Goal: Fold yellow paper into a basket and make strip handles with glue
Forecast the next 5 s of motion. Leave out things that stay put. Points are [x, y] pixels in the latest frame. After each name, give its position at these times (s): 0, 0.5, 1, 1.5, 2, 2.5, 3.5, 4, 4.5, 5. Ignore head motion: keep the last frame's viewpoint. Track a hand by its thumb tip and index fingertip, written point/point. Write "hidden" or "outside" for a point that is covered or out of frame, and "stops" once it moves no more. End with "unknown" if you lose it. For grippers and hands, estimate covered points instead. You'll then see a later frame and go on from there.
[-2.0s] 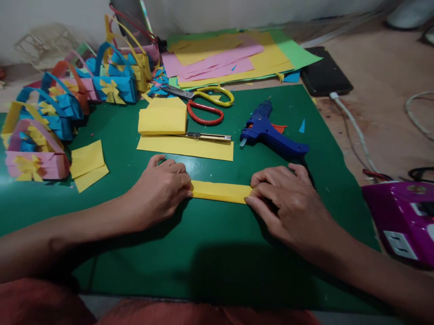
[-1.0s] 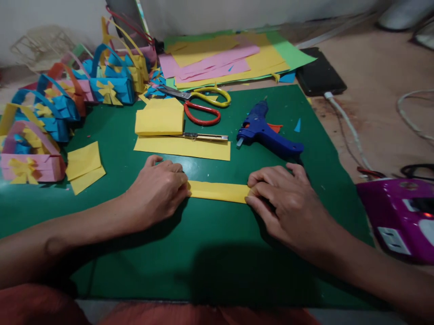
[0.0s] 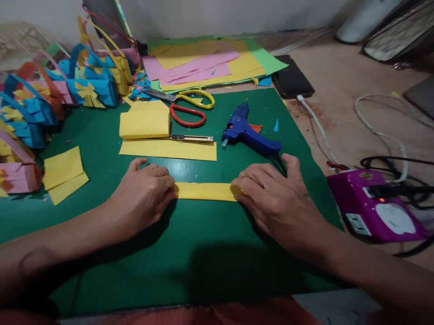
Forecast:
yellow paper strip: [205, 191] [197, 188] [201, 191] [200, 190] [195, 194] [192, 192] stops
left hand: [174, 187]/[169, 194] [167, 190]/[193, 192] [168, 191]/[191, 197] [171, 193]/[191, 195] [181, 199]/[179, 202] [154, 194]/[150, 204] [147, 196]/[143, 206] [147, 195]/[144, 203] [147, 196]/[150, 196] [159, 201]/[190, 197]
right hand: [243, 187]/[233, 187] [228, 200]/[198, 191] [259, 205]/[233, 194] [292, 198]/[264, 183] [206, 199]/[203, 198] [196, 189]/[202, 197] [197, 188]/[204, 196] [196, 188]/[203, 196] [197, 189]/[203, 195] [199, 191]/[202, 195]

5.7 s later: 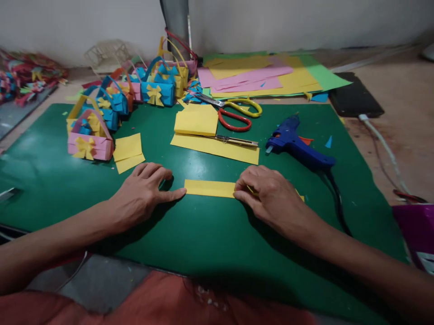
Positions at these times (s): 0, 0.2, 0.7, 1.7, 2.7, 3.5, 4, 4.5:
yellow paper strip: [233, 190] [232, 189] [238, 192] [241, 200] [248, 196] [240, 192] [251, 196] [253, 197]
left hand: [165, 189]/[187, 191] [160, 183]/[174, 187] [228, 211]/[232, 202] [228, 206]/[247, 201] [250, 229]/[253, 204] [260, 264]/[263, 208] [267, 267]/[271, 208] [263, 263]/[272, 208]
right hand: [237, 189]/[240, 196] [237, 189]/[241, 196] [263, 183]/[258, 187] [284, 204]/[288, 216] [284, 201]/[290, 214] [286, 199]/[289, 210] [286, 200]/[285, 206] [286, 200]/[286, 207]

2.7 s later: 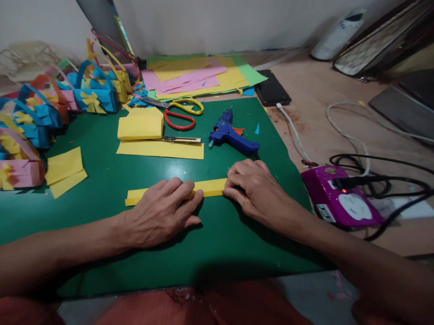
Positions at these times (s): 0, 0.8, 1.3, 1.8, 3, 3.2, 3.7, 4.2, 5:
yellow paper strip: [195, 188] [190, 185] [200, 187] [202, 187] [190, 188] [189, 188] [186, 187] [185, 187] [189, 186]
left hand: [199, 219]/[200, 194] [208, 248]/[210, 196] [212, 249]/[217, 194] [211, 247]/[218, 194] [192, 243]/[197, 198] [189, 241]/[194, 198] [188, 236]/[192, 197] [188, 228]/[189, 198] [180, 188]/[179, 191]
right hand: [225, 185]/[231, 196] [228, 183]/[232, 192] [228, 184]/[230, 189] [227, 184]/[230, 190] [236, 182]/[233, 191] [236, 181]/[234, 190] [219, 200]/[206, 191] [239, 199]/[229, 188] [224, 189]/[223, 192]

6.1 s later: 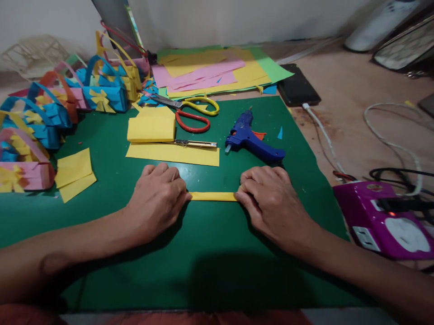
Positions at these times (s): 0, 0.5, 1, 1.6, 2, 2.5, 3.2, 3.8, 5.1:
yellow paper strip: [198, 196] [198, 196] [198, 196] [196, 194] [194, 195] [196, 195] [197, 196] [211, 193] [201, 197]
left hand: [188, 190]/[178, 197] [187, 188]/[177, 199] [188, 188]/[179, 199] [184, 196]/[208, 194] [185, 197]/[206, 194] [185, 196]/[208, 194] [184, 191]/[190, 189] [189, 190]/[186, 195] [161, 199]/[158, 207]
right hand: [239, 188]/[243, 199] [241, 188]/[243, 197] [240, 187]/[241, 195] [234, 200]/[213, 190] [243, 204]/[229, 193] [256, 204]/[244, 194] [227, 205]/[216, 196] [259, 196]/[237, 181] [208, 192]/[211, 202]

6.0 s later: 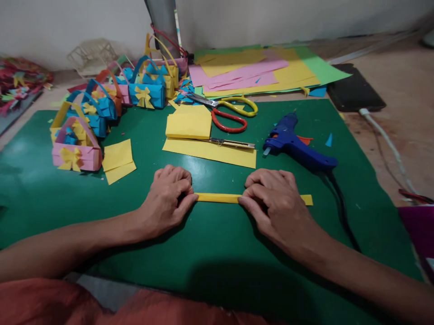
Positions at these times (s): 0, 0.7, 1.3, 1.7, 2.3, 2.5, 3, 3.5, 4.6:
left hand: [195, 191]/[189, 199] [194, 190]/[190, 198] [193, 190]/[215, 180] [210, 198]/[234, 196] [168, 200]/[184, 191] [191, 203]/[198, 194] [236, 244]/[224, 204] [231, 230]/[222, 204] [199, 221]/[200, 202]
right hand: [242, 192]/[247, 204] [244, 188]/[247, 202] [243, 193]/[238, 189] [242, 192]/[236, 184] [242, 191]/[237, 185] [240, 192]/[236, 185] [248, 207]/[234, 195] [261, 208]/[254, 201] [309, 201]/[296, 193]

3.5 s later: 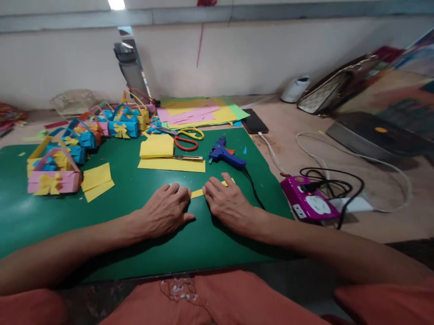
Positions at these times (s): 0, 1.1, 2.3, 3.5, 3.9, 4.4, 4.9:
yellow paper strip: [199, 192] [195, 193] [201, 190] [191, 180] stops
yellow paper strip: [172, 164] [172, 164] [172, 164] [178, 161] [177, 160] [190, 195] [186, 206]
left hand: [193, 216]/[186, 200] [169, 214]/[170, 201] [188, 221]/[180, 208] [172, 174]/[177, 169] [170, 168]/[172, 164] [178, 203]/[174, 203] [176, 212]/[178, 211]
right hand: [210, 195]/[207, 193] [235, 185]/[230, 182] [229, 194]/[223, 189] unknown

